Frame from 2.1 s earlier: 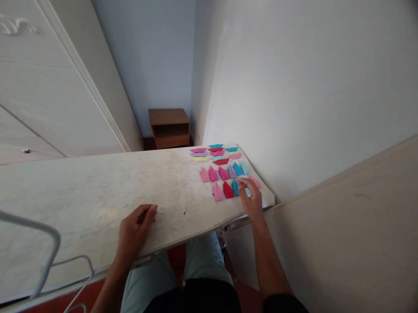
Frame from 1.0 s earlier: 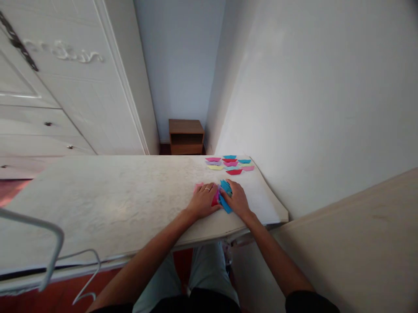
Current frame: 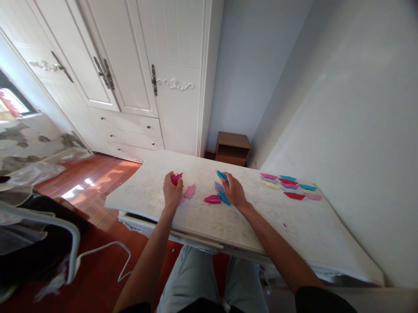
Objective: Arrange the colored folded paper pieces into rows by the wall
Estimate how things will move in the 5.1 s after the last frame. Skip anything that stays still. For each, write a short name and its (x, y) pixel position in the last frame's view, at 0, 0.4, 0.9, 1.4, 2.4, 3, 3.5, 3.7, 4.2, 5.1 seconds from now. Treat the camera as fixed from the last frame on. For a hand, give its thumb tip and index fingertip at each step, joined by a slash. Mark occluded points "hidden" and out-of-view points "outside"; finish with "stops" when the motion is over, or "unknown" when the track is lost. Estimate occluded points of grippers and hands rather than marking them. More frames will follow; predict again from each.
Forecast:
red folded paper boat: (295, 196) (295, 196) (295, 196) (295, 196) (295, 196) (295, 196) (295, 213) hidden hidden (259, 209)
blue folded paper boat: (308, 187) (308, 187) (308, 187) (308, 187) (308, 187) (286, 185) (281, 185) (278, 186) (278, 186) (261, 184)
blue folded paper boat: (288, 178) (288, 178) (288, 178) (288, 178) (288, 178) (272, 185) (271, 183) (255, 175) (200, 188) (207, 184)
red folded paper: hidden (179, 187) (188, 191) (195, 191) (200, 190) stops
red folded paper boat: (288, 182) (288, 182) (288, 182) (288, 182) hidden (276, 190) (266, 188) (252, 182) (203, 193) (208, 190)
pink folded paper: (189, 191) (189, 191) (196, 195) (201, 204) stops
blue folded paper: (221, 176) (215, 182) stops
light blue folded paper: hidden (213, 176) (218, 164) stops
yellow folded paper boat: (271, 185) (271, 185) (271, 185) (271, 185) (271, 185) (271, 185) (271, 185) (271, 185) (240, 200) (239, 200)
magenta folded paper boat: (290, 186) (290, 186) (290, 186) (290, 186) hidden hidden (272, 202) (268, 206) (251, 208) (248, 210)
left hand: (180, 177)/(174, 171) (187, 186)/(176, 176) (192, 198)/(190, 185) (196, 197)/(198, 186) (283, 183)/(280, 170) (275, 193)/(277, 188) (265, 190)/(273, 189) (251, 185)/(256, 181) (199, 194)/(200, 189) (206, 189)/(204, 188)
right hand: (222, 179)/(220, 173) (211, 191)/(214, 176) (215, 199)/(213, 192) (206, 200)/(203, 186) (282, 183)/(284, 177) (285, 185)/(282, 177) (280, 190)/(275, 187) (276, 199)/(272, 191) (254, 202)/(249, 196) (248, 191)/(249, 181)

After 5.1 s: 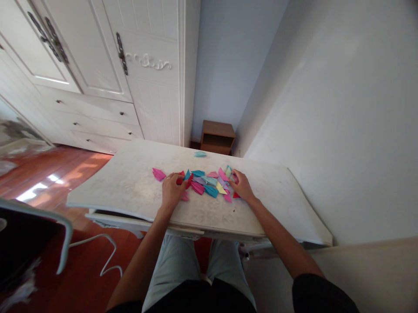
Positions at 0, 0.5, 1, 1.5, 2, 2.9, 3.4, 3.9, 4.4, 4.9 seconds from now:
blue folded paper boat: (241, 171) (231, 171) stops
blue folded paper boat: (187, 175) (180, 169) (172, 171) (154, 180) (159, 184) (160, 184) (161, 183) (161, 183) (165, 182) (169, 187)
magenta folded paper: (159, 174) (159, 174) (159, 174) (159, 174) (159, 174) (159, 174) (159, 174) (159, 174) (165, 177) (173, 181)
red folded paper boat: (189, 181) (184, 174) (183, 175) (182, 176) (182, 176) (182, 176) (182, 176) hidden hidden hidden
pink folded paper boat: hidden hidden hidden hidden hidden hidden (197, 175) (187, 177) stops
light blue folded paper boat: hidden hidden hidden hidden hidden (167, 180) (149, 173) (146, 182) hidden hidden
left hand: (186, 180)/(185, 179) (176, 174)/(173, 171) (174, 176)/(168, 171) (157, 180)/(150, 173) (167, 183)/(164, 177) (177, 183)/(172, 171) (151, 177)/(147, 171) (155, 181)/(150, 172) (174, 182)/(171, 171) (179, 186)/(176, 176)
right hand: (229, 179)/(231, 170) (233, 178)/(234, 171) (232, 179)/(232, 172) (228, 181)/(232, 171) (229, 178)/(230, 174) (180, 175)/(181, 173) (196, 168)/(197, 167) (199, 174)/(199, 174) (234, 195)/(240, 183) (236, 197)/(232, 190)

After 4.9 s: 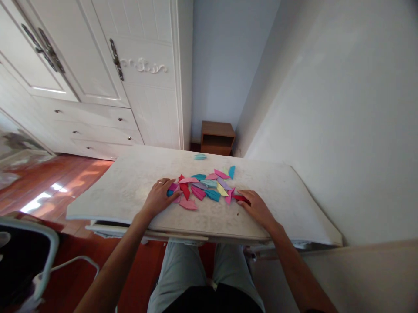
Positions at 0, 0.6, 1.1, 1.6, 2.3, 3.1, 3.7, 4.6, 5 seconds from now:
red folded paper boat: (242, 199) (220, 195) (208, 212) stops
magenta folded paper: (173, 187) (168, 184) (162, 181) stops
red folded paper: (185, 190) (185, 190) (186, 194) hidden hidden hidden hidden (195, 189) (195, 189)
pink folded paper: (187, 204) (187, 204) (188, 206) hidden hidden hidden hidden hidden (180, 196)
blue folded paper: (213, 195) (210, 194) (219, 212) stops
blue folded paper: (199, 177) (199, 177) (199, 177) hidden hidden hidden (209, 175) (218, 173) (218, 183)
light blue folded paper: (200, 156) (200, 156) (200, 156) hidden hidden hidden hidden (201, 184) (201, 184)
lavender folded paper: hidden hidden hidden hidden hidden (207, 185) (206, 182) (189, 172) (158, 180)
magenta folded paper boat: (229, 197) (231, 201) (232, 206) stops
left hand: (180, 192)/(177, 181) (174, 186)/(173, 178) (192, 210)/(191, 190) (195, 196)/(188, 183) (201, 195)/(198, 177) (206, 190)/(206, 175) (205, 183)/(206, 177) (189, 174)/(189, 171) (158, 182)/(158, 178)
right hand: (239, 200)/(235, 193) (216, 199)/(213, 190) (209, 178)/(207, 170) unknown

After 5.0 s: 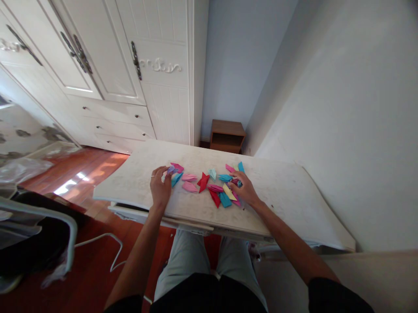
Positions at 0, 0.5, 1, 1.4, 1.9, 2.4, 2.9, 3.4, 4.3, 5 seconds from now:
red folded paper boat: (215, 198) (215, 198) (215, 198) (212, 208) (221, 190) stops
blue folded paper boat: (241, 167) (240, 167) (219, 165) (229, 161) stops
blue folded paper boat: (176, 178) (176, 178) (191, 180) hidden hidden hidden hidden hidden hidden hidden
magenta folded paper: (178, 167) (178, 167) (190, 165) hidden hidden hidden hidden hidden (176, 161) (176, 161)
red folded paper: (203, 183) (203, 183) (205, 182) (201, 180) (195, 178) (199, 184) stops
blue folded paper: (225, 178) (222, 179) (214, 176) hidden hidden hidden (222, 175) (233, 173) stops
light blue folded paper: (212, 174) (212, 174) (212, 174) (201, 169) (192, 165) (198, 165) hidden hidden (186, 156) (186, 156)
magenta folded paper: (211, 186) (211, 186) (210, 191) (210, 193) (220, 188) (226, 185) stops
yellow folded paper boat: (229, 192) (229, 192) (229, 192) (232, 191) (235, 191) stops
lavender folded paper: (170, 170) (171, 173) (195, 174) hidden hidden hidden hidden hidden (206, 168) (206, 163)
magenta folded paper boat: (231, 169) (231, 169) (221, 170) (212, 171) (230, 168) (226, 168) (211, 167) (211, 167) (220, 167) (212, 160)
left hand: (170, 172)/(170, 169) (174, 177)/(167, 169) (200, 181)/(195, 168) (205, 180)/(203, 163) (192, 171)/(192, 166) (193, 163)/(195, 162) (201, 160)/(203, 157) (200, 170)/(197, 168) (200, 168)/(203, 162) (200, 156)/(196, 150)
right hand: (230, 182)/(229, 176) (241, 172)/(241, 165) (217, 167)/(216, 163) (207, 203)/(208, 176) (225, 186)/(226, 177) (230, 172)/(229, 163) (219, 169)/(220, 160) (231, 174)/(228, 173) (226, 171)/(221, 165) (214, 159)/(213, 157)

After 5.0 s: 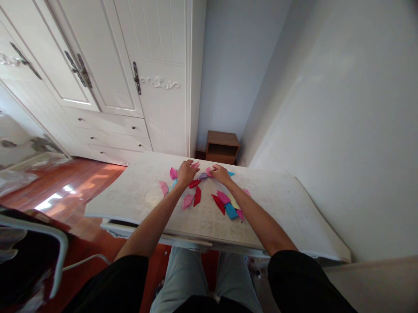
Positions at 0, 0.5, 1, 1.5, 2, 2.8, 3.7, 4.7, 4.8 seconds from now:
red folded paper boat: (219, 203) (219, 203) (219, 203) (219, 203) (219, 203) (213, 209) (211, 207) hidden hidden
blue folded paper boat: (225, 173) (225, 173) (233, 172) (237, 173) stops
blue folded paper: (231, 211) (231, 211) (231, 211) (231, 211) (231, 211) (220, 210) (225, 208) (222, 212) (220, 212)
yellow folded paper boat: (234, 202) (234, 202) (234, 202) hidden hidden (224, 204) (217, 189) stops
left hand: (198, 168)/(193, 162) (201, 174)/(200, 167) (190, 194)/(194, 188) (203, 187)/(203, 181) (207, 186)/(204, 176) (216, 213)/(217, 199) (215, 189)/(217, 188) (221, 216)/(220, 211) (219, 215)/(218, 211)
right hand: (212, 171)/(210, 168) (227, 177)/(224, 171) (228, 180)/(226, 175) (217, 182)/(217, 178) (216, 182)/(210, 175) (219, 208)/(216, 196) (231, 213)/(226, 205) (248, 207)/(243, 202) (246, 207)/(242, 202)

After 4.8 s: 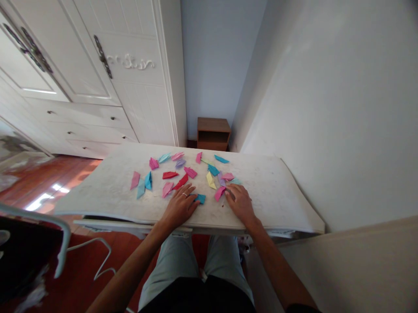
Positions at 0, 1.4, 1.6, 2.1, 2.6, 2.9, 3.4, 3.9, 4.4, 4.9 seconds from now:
red folded paper boat: hidden hidden hidden (190, 214) (188, 210) (188, 210) (187, 207) (182, 200) stops
pink folded paper: (167, 189) (167, 189) (167, 189) (167, 189) (153, 195) stops
yellow folded paper boat: (211, 180) (211, 180) (211, 180) (211, 180) (211, 180) (211, 180) (211, 180) (211, 180) (211, 180) (182, 171)
magenta folded paper boat: (219, 192) (197, 195) (197, 195) (197, 195) (216, 185) (219, 185) (218, 185) (213, 184) (213, 184) hidden
pink folded paper: (227, 176) (227, 176) (227, 176) (227, 176) (227, 176) (227, 176) (227, 176) (227, 176) (217, 165) (221, 166)
left hand: (198, 202)/(198, 198) (183, 193)/(185, 188) (183, 197)/(187, 194) (189, 201)/(190, 196) (182, 195)/(180, 188) (175, 197)/(177, 192) (189, 209)/(193, 203) (179, 199)/(180, 194) stops
right hand: (227, 191)/(223, 187) (210, 197)/(206, 193) (210, 196)/(206, 193) (204, 213)/(198, 206) (218, 191)/(215, 188) (223, 189)/(222, 182) (219, 190)/(220, 180) (223, 187)/(223, 180) (219, 171)/(215, 167) (198, 181)/(195, 177)

